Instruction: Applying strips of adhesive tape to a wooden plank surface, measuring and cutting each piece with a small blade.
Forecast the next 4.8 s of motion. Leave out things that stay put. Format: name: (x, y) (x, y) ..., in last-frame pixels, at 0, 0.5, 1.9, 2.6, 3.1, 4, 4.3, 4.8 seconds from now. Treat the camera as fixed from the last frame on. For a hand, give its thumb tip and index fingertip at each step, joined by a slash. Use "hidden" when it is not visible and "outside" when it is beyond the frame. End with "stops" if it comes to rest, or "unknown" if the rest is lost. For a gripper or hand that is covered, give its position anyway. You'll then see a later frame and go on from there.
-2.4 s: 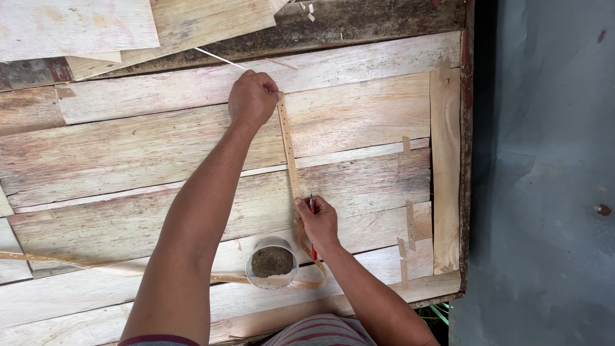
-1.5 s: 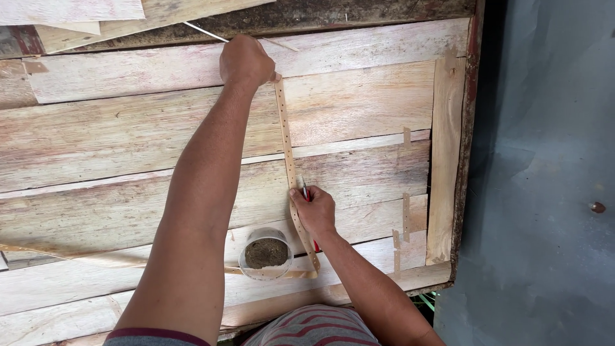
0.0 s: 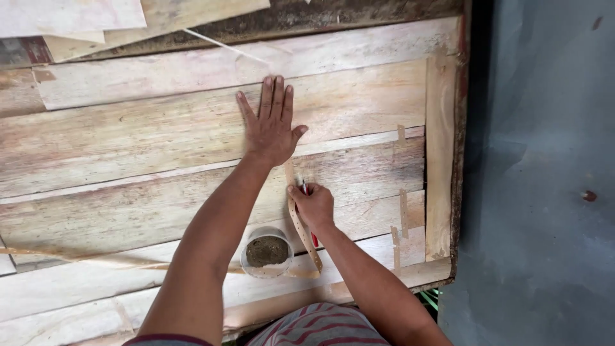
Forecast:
long brown paper tape strip: (302, 231) (307, 234) (296, 248) (294, 254) (305, 247) (306, 247) (307, 244) (317, 245)
red utility knife: (309, 213) (312, 215) (313, 227) (316, 231) (316, 231) (345, 187) (298, 165) (289, 132)
left hand: (309, 125)/(290, 88) (316, 132)/(291, 89) (294, 189)/(276, 178) (292, 187)/(288, 188) (288, 188)/(287, 188) (286, 190)/(288, 188) (285, 194)/(288, 191) (281, 192)/(286, 191)
right hand: (292, 190)/(297, 199) (295, 193)/(299, 200) (293, 203)/(295, 200) (304, 198)/(291, 197) (307, 193)/(293, 200) (319, 180)/(321, 180) (285, 174)/(305, 173) (277, 139)/(295, 139)

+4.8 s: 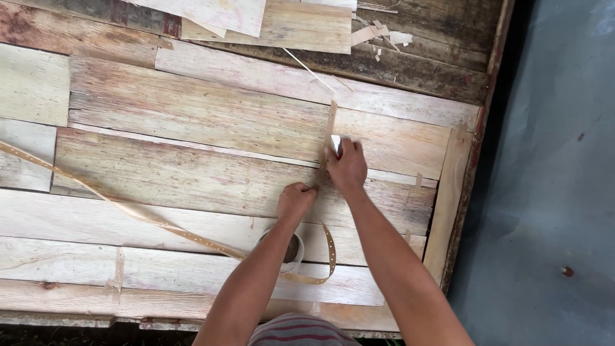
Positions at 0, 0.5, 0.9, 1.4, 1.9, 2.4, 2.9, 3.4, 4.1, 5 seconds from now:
long brown paper tape strip: (331, 250) (304, 233) (304, 236) (304, 241) (309, 243) (312, 251) (312, 274) (276, 287) (235, 313) (292, 289)
red utility knife: (337, 147) (320, 127) (318, 166) (317, 177) (318, 187) (337, 235) (329, 313) outside (279, 340) outside
left hand: (314, 194)/(316, 196) (310, 196)/(310, 199) (310, 196)/(312, 197) (312, 196)/(311, 197) (309, 199)/(311, 198) (317, 198)/(317, 199) (309, 231)/(307, 230) (259, 257)/(258, 250) (236, 272)/(230, 260) (282, 276)/(289, 282)
right hand: (327, 149)/(340, 154) (310, 126)/(331, 102) (308, 169)/(326, 143) (310, 179)/(325, 155) (314, 189)/(324, 168) (326, 202)/(331, 192) (313, 279)/(313, 281) (285, 318)/(287, 314) (263, 308)/(265, 299) (292, 309)/(296, 300)

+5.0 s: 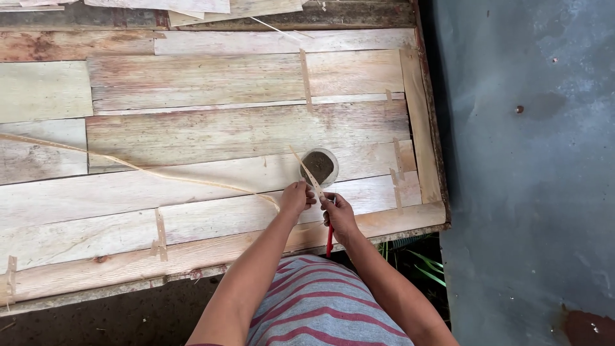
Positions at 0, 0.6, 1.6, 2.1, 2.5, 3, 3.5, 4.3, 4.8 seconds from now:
long brown paper tape strip: (315, 187) (312, 195) (308, 170) (264, 179) (194, 185) (138, 207) (112, 218) (32, 220) (20, 196)
red utility knife: (331, 231) (327, 237) (342, 211) (300, 212) (213, 226) (170, 236) (164, 250) (50, 279) (32, 244)
clear plastic cup with brown contents: (318, 167) (318, 167) (318, 166) (274, 169) (212, 173) (171, 165) stops
left hand: (303, 180)/(311, 188) (310, 187)/(309, 187) (303, 168)/(302, 169) (256, 175)/(256, 177) (189, 179)/(191, 180) (132, 202)/(133, 203) (89, 206)/(92, 207) (13, 201)/(21, 183) (18, 177)/(7, 144)
right hand: (320, 198)/(321, 195) (314, 206)/(317, 208) (324, 184)/(325, 186) (276, 188)/(278, 188) (187, 192)/(195, 192) (140, 214)/(149, 213) (125, 234)/(134, 233) (33, 241)/(43, 243) (17, 209)/(36, 200)

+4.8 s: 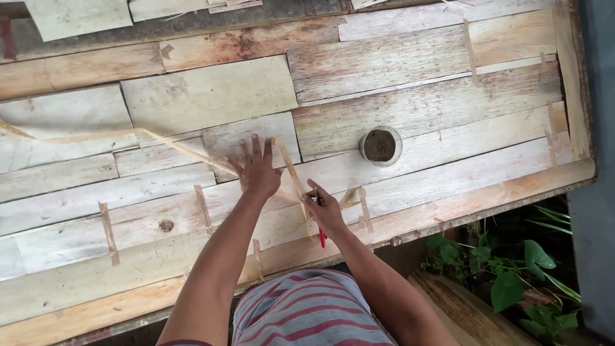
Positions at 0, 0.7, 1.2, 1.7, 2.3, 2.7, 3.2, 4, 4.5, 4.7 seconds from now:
long brown paper tape strip: (296, 185) (282, 177) (282, 180) (282, 180) (278, 187) (277, 195) (257, 192) (242, 205) stops
red utility knife: (320, 223) (314, 197) (313, 199) (314, 198) (302, 188) (313, 201) (279, 227) (308, 192) (310, 184) (308, 177)
left hand: (282, 168)/(267, 139) (278, 157)/(261, 132) (281, 158)/(265, 137) (271, 158)/(261, 133) (236, 157)/(212, 140) (208, 146)/(206, 138) (210, 149)/(208, 143) (238, 190)/(226, 191) (213, 157)/(203, 151) (218, 151)/(210, 150)
right hand: (303, 195)/(304, 187) (294, 179)/(294, 178) (292, 181)/(293, 179) (291, 182)/(292, 180) (292, 190)/(295, 188) (295, 185)/(294, 180) (267, 241)/(270, 235) (292, 165)/(298, 157) (296, 157)/(301, 146) (290, 154)/(296, 138)

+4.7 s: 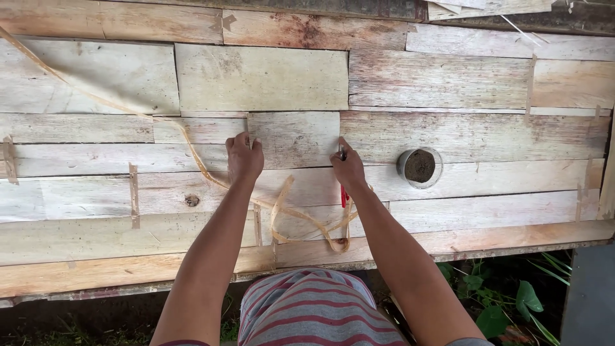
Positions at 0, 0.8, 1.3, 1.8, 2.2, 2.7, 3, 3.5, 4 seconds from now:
red utility knife: (343, 185) (356, 179) (359, 172) (356, 172) stops
left hand: (261, 140)/(251, 136) (256, 136)/(247, 123) (257, 141)/(250, 128) (251, 138)/(251, 131) (250, 138)/(251, 132) (251, 140)/(252, 133) (244, 147)/(246, 138) (245, 128)/(249, 124) (245, 119)/(251, 119)
right hand: (331, 159)/(339, 142) (343, 142)/(352, 140) (342, 145)/(345, 137) stops

